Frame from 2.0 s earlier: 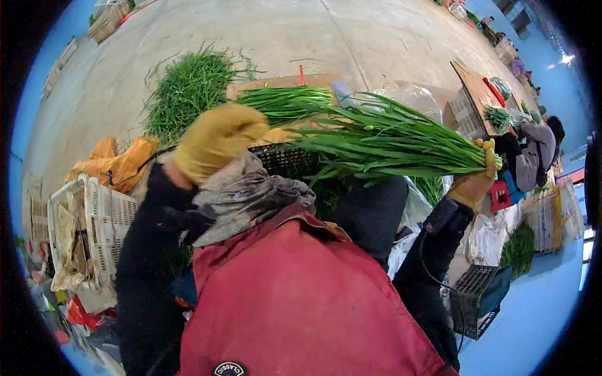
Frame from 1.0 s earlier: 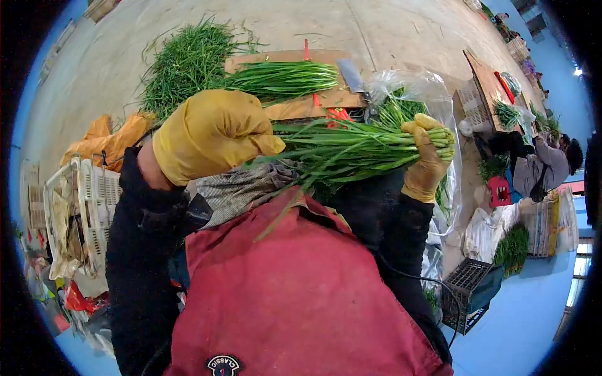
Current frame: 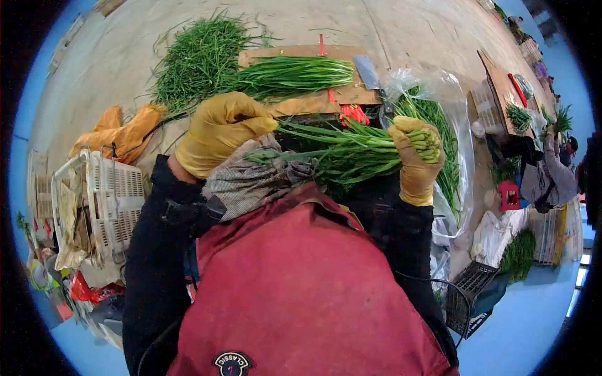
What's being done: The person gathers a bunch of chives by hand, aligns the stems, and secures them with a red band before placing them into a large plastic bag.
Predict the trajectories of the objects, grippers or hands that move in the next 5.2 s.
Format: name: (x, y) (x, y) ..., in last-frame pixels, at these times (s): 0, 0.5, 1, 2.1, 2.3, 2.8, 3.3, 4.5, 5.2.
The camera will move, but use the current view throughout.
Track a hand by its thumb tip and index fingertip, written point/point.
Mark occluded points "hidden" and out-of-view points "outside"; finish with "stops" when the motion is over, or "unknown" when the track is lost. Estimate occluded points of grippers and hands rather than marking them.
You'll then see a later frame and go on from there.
bunch of green chives: (362, 150) (362, 152) (361, 156) (371, 157) (378, 155) (442, 99) (376, 108) (330, 64) (342, 58)
left hand: (270, 127)/(270, 124) (259, 163)/(264, 156) (289, 173)/(301, 166) (302, 168)/(299, 170) (305, 149)/(308, 154) (274, 148)/(277, 142) (387, 130)/(404, 72) (326, 88)/(334, 55) (349, 79)/(353, 48)
right hand: (396, 133)/(408, 120) (393, 139)/(406, 126) (400, 142)/(410, 131) (429, 148)/(432, 138) (446, 148)/(441, 141) (521, 146)/(520, 138) (434, 100)/(431, 87) (405, 114)/(416, 87) (415, 139)/(417, 138)

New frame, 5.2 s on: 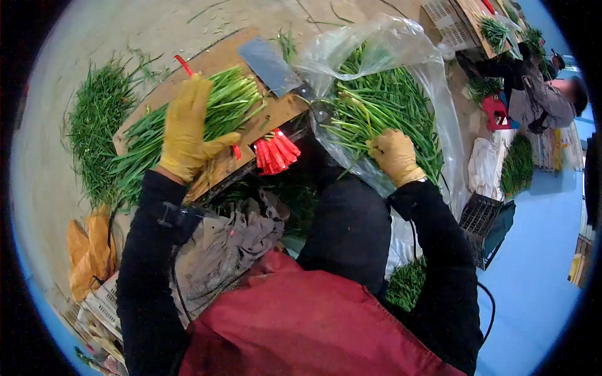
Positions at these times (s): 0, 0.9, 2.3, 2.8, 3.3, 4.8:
bunch of green chives: hidden (371, 135) (385, 149) (404, 162) (399, 166) (402, 161)
left hand: (233, 135)/(210, 81) (330, 133)/(344, 146) (319, 127)/(332, 132) (390, 157)/(387, 133) (378, 161)/(372, 138) (396, 166)/(395, 148)
right hand: (374, 150)/(376, 146) (350, 123)/(351, 75) (369, 148)/(361, 134) (383, 157)/(387, 126) (397, 178)/(419, 131) (384, 182)/(415, 137)

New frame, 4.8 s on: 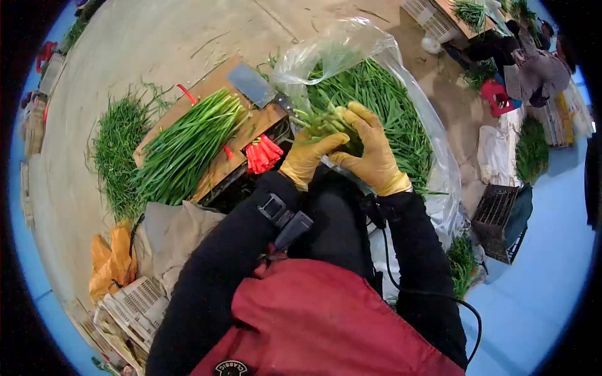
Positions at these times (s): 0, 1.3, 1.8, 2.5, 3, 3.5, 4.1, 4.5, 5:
bunch of green chives: (348, 132) (485, 180) (468, 196) (173, 169) (154, 140) (153, 152) (108, 237) (174, 292) (180, 301)
left hand: (341, 137)/(342, 123) (266, 206)/(271, 171) (268, 210)/(269, 191) (195, 190)/(188, 164) (179, 165)/(178, 164) (175, 178)/(174, 170) (142, 276)/(132, 247) (197, 316)/(151, 265) (160, 311)/(181, 265)

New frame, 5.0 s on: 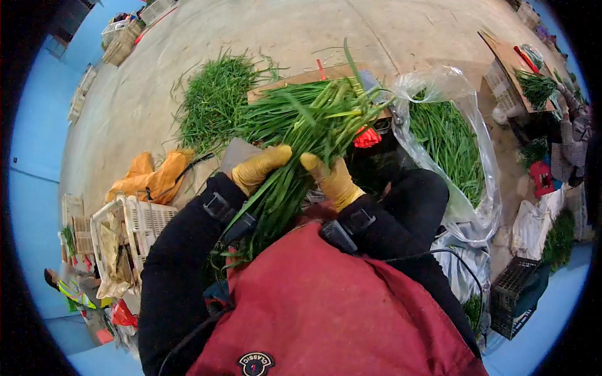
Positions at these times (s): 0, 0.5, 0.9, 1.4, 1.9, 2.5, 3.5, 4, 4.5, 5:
bunch of green chives: (296, 164) (291, 190) (304, 201) (293, 201) (289, 199) (295, 196) (300, 181) (334, 163) (323, 144) (319, 148)
left hand: (285, 151)/(308, 145) (269, 206)/(306, 193) (278, 212)/(304, 200) (272, 205)/(297, 195) (265, 208)/(293, 194) (273, 217)/(295, 200) (282, 174)/(318, 176) (312, 215)/(327, 190) (261, 173)/(268, 154) (283, 129)/(289, 118)
right hand: (304, 160)/(302, 139) (360, 168)/(347, 163) (378, 119)/(333, 116) (351, 177)/(346, 165) (343, 172)/(337, 161) (339, 175)/(332, 163) (342, 179)/(320, 166) (381, 118)/(368, 110) (434, 145)/(398, 125) (414, 160)/(418, 134)

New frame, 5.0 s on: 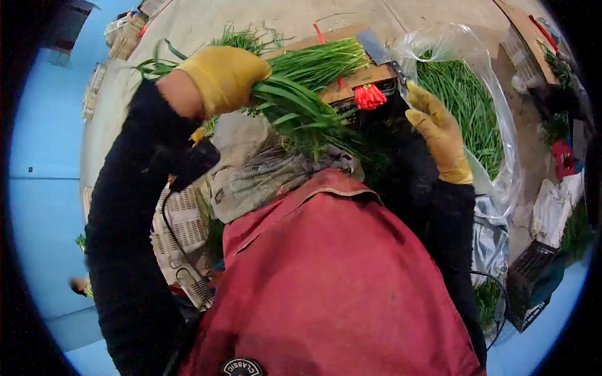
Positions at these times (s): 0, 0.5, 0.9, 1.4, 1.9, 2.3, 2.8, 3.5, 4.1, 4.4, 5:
bunch of green chives: (292, 105) (273, 112) (250, 151) (252, 168) (251, 168) (258, 165) (257, 162) (261, 164) (257, 161) stops
left hand: (251, 89)/(256, 77) (227, 105)/(226, 92) (200, 170)/(202, 147) (221, 208)/(221, 203) (226, 209)/(225, 203) (226, 207)/(226, 204) (227, 209)/(225, 205) (229, 207)/(228, 202) (232, 206)/(230, 203) stops
right hand: (408, 114)/(413, 86) (314, 154)/(299, 102) (308, 157)/(300, 137) (372, 116)/(372, 112) (287, 135)/(300, 132) (340, 130)/(342, 134) (338, 120)/(335, 123) (310, 124)/(311, 125) (292, 153)/(305, 151) (356, 149)/(365, 147) (350, 121)/(346, 122)

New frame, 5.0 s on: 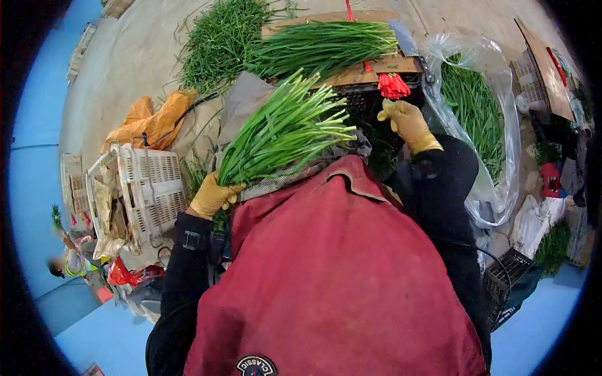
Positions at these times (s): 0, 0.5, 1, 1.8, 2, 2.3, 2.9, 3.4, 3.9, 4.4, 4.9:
bunch of green chives: (279, 134) (280, 131) (279, 132) (275, 135) (276, 136) (275, 142) (274, 147) (277, 145) (270, 122) (300, 54) (298, 139)
left hand: (244, 186)/(241, 180) (246, 183)/(243, 178) (247, 183)/(243, 179) (244, 185)/(240, 177) (240, 185)/(239, 173) (230, 186)/(227, 172) (226, 182)/(222, 167) (229, 184)/(224, 170) (210, 136)/(211, 115) (199, 80)/(238, 44) (228, 191)/(260, 177)
right hand: (384, 110)/(377, 109) (388, 111)/(383, 114) (343, 118)/(336, 112) (383, 137)/(389, 132) (346, 106)/(339, 83) (339, 115)/(338, 112) (324, 112)/(327, 111) (350, 114)/(349, 113) (380, 133)/(376, 132) (383, 99)/(380, 95) (385, 104)/(379, 101)

